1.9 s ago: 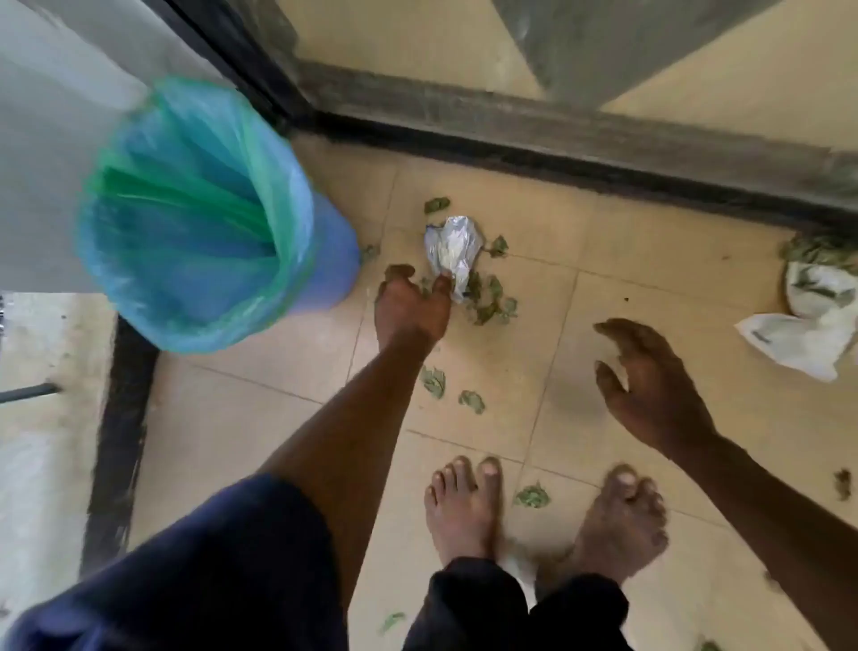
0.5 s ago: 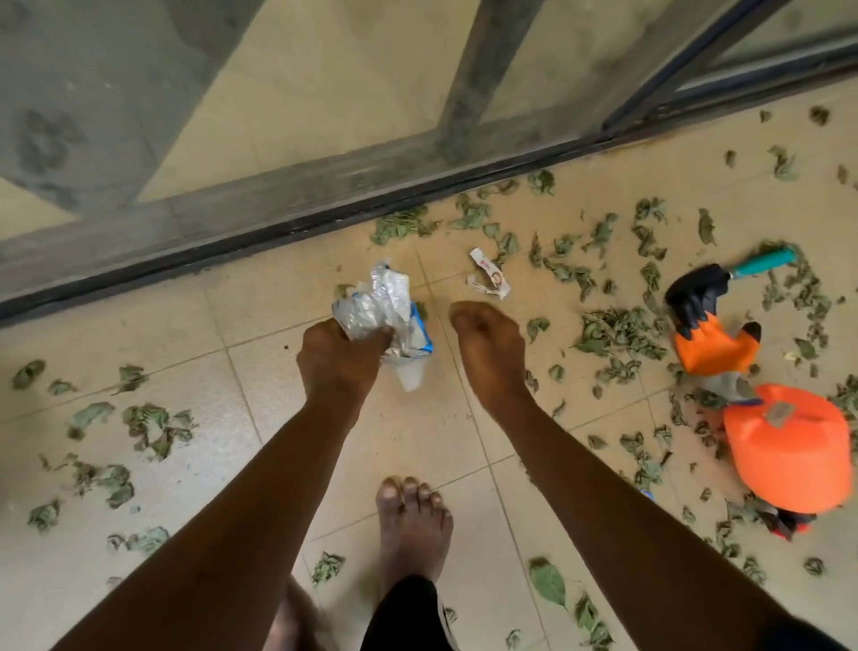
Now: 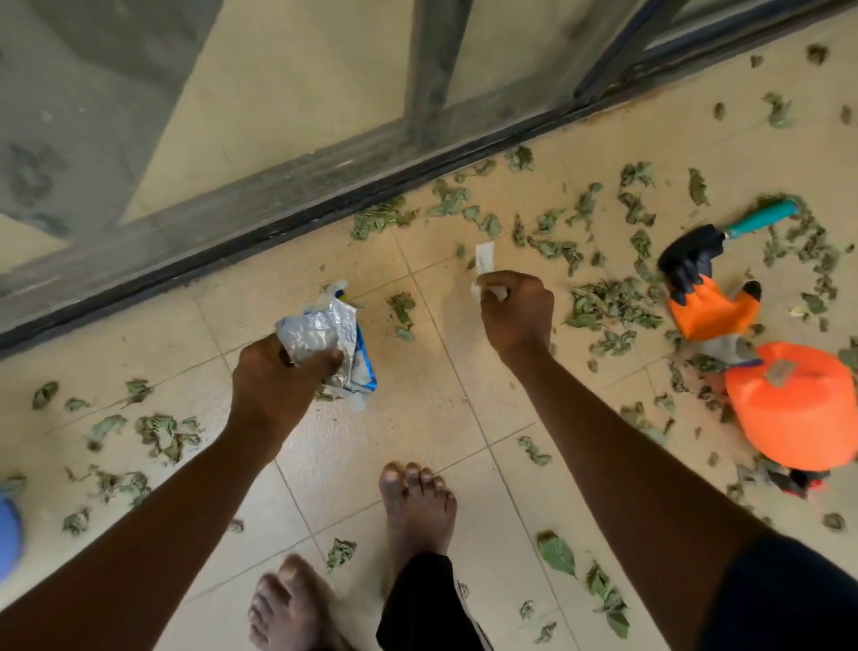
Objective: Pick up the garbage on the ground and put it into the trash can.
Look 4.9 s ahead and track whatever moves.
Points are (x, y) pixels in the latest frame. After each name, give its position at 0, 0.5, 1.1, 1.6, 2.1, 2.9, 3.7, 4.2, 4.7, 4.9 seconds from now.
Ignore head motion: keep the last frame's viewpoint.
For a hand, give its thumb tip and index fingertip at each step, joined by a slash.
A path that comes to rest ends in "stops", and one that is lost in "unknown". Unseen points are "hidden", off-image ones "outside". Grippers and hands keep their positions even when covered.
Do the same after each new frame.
crumpled silver foil wrapper bunch: (328, 346) (509, 476) outside outside (682, 526) (673, 531) outside outside outside outside
small white wrapper strip: (485, 268) (569, 478) hidden hidden hidden hidden hidden hidden hidden hidden
crumpled white paper ball: hidden (697, 609) (697, 609) (697, 609) (691, 603) (730, 638) outside outside outside outside
left hand: (337, 353)/(325, 339) (492, 506)/(523, 439) outside outside (699, 504)/(663, 499) (685, 505)/(687, 509) outside outside outside outside
right hand: (489, 294)/(481, 278) (524, 480)/(528, 454) outside outside (694, 622)/(709, 602) (729, 640)/(741, 641) outside outside outside outside

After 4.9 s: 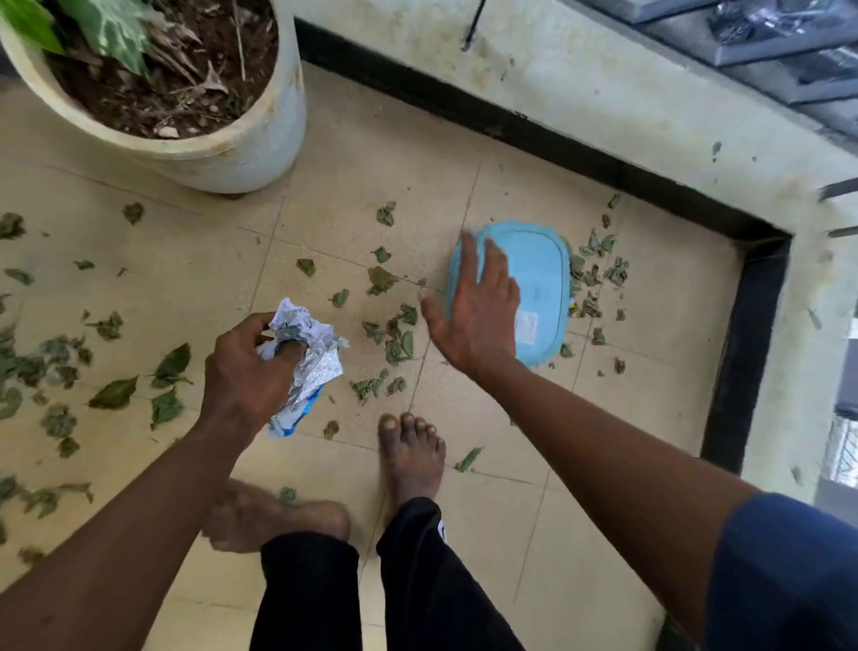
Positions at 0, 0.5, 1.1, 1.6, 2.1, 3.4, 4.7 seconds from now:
crumpled silver foil wrapper bunch: (303, 362) (126, 487) outside outside outside outside outside
left hand: (304, 337)/(298, 326) (97, 461)/(114, 434) outside outside outside outside outside
right hand: (428, 287)/(476, 230) (226, 417)/(252, 374) outside outside (5, 560)/(8, 534) outside outside

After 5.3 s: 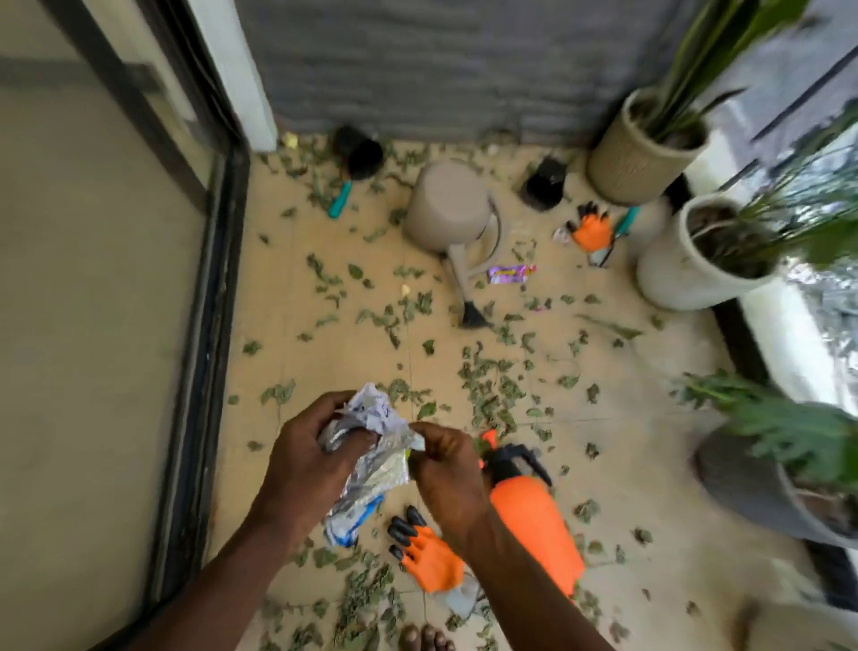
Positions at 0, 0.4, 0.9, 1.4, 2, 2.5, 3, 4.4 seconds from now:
crumpled silver foil wrapper bunch: (370, 456) hidden hidden hidden outside (343, 133) (357, 265) (397, 211)
beige watering can: (449, 211) (449, 211) (449, 211) (449, 211) (449, 211) (449, 211) (449, 211) (356, 220)
pale yellow scrap: (405, 289) (405, 289) (405, 289) (405, 289) (405, 289) (405, 289) (407, 286) (427, 224)

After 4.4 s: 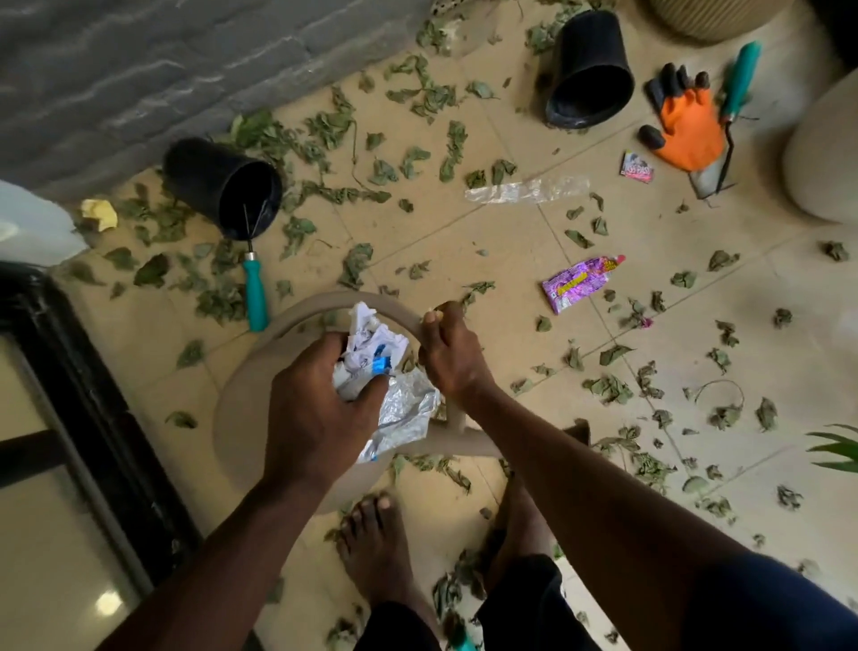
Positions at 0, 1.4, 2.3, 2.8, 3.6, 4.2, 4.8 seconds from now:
crumpled silver foil wrapper bunch: (389, 385) (516, 231) (701, 170) (574, 221) (540, 187) (572, 178) (550, 174)
beige watering can: (315, 403) (492, 288) stops
clear plastic strip: (527, 191) hidden (813, 90) (648, 199) (612, 103) (634, 92) (617, 80)
small pink sachet: (637, 168) (637, 168) (637, 168) (637, 168) hidden hidden (544, 110)
left hand: (379, 373)/(366, 365) (518, 220)/(509, 188) (739, 146)/(749, 78) (597, 218)/(599, 204) (563, 165)/(546, 163) (593, 164)/(590, 148) (572, 155)/(555, 155)
right hand: (427, 307)/(430, 323) (594, 267)/(597, 266) (750, 96)/(743, 93) (588, 214)/(582, 214) (637, 174)/(624, 166) (606, 153)/(600, 128) (593, 232)/(588, 223)

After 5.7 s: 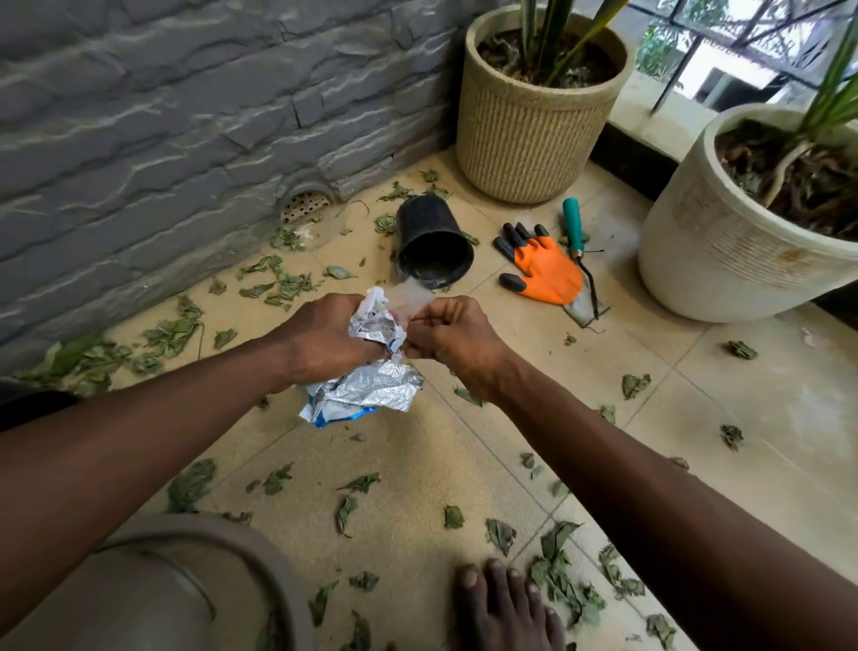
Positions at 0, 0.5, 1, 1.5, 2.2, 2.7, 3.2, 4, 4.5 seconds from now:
crumpled silver foil wrapper bunch: (369, 365) (403, 349) (441, 358) (426, 356) (388, 327) (205, 263) (20, 425) outside outside
orange and black glove: (547, 270) (547, 270) (516, 275) (522, 331) stops
clear plastic strip: (409, 297) (451, 303) (479, 302) hidden hidden (145, 107) (20, 184) outside hidden
small black plastic pot: (432, 240) (432, 240) (432, 240) (432, 240) (491, 241) (470, 233) (470, 233) (470, 233) hidden
pale yellow scrap: hidden hidden hidden hidden hidden (386, 338) (386, 338) outside hidden
left hand: (389, 350)/(382, 336) (432, 323)/(416, 323) (466, 332)/(448, 335) (441, 333)/(434, 338) (403, 302)/(392, 304) (193, 223)/(187, 229) (4, 377)/outside outside outside
right hand: (403, 330)/(395, 328) (437, 314)/(446, 302) (523, 306)/(520, 306) (533, 268)/(553, 242) (491, 277)/(521, 225) (332, 267)/(309, 247) (365, 353)/(364, 308) (42, 451)/outside outside

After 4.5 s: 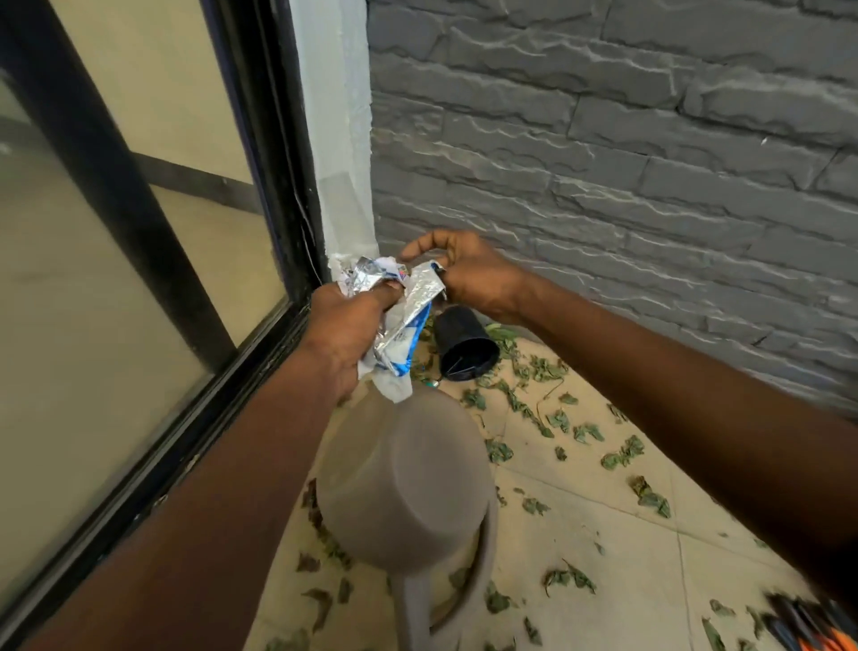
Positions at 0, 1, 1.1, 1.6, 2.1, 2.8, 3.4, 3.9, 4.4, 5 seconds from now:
crumpled silver foil wrapper bunch: (395, 319) (378, 331) (365, 329) (284, 385) (278, 368) hidden hidden hidden hidden hidden
clear plastic strip: (345, 215) (379, 252) (358, 251) (284, 315) (155, 163) hidden hidden hidden hidden hidden
small black plastic pot: (464, 344) (536, 368) (525, 342) (525, 342) (525, 342) (525, 342) (525, 342) hidden hidden hidden
crumpled yellow wrapper: (388, 301) (388, 301) (388, 301) (383, 298) (379, 265) hidden hidden hidden hidden hidden
left hand: (402, 286)/(393, 281) (394, 309)/(373, 307) (375, 305)/(356, 306) (287, 363)/(279, 366) (271, 345)/(269, 345) unknown
right hand: (418, 292)/(409, 267) (510, 330)/(507, 324) (471, 325)/(466, 320) (384, 328)/(373, 302) (384, 267)/(384, 270) unknown

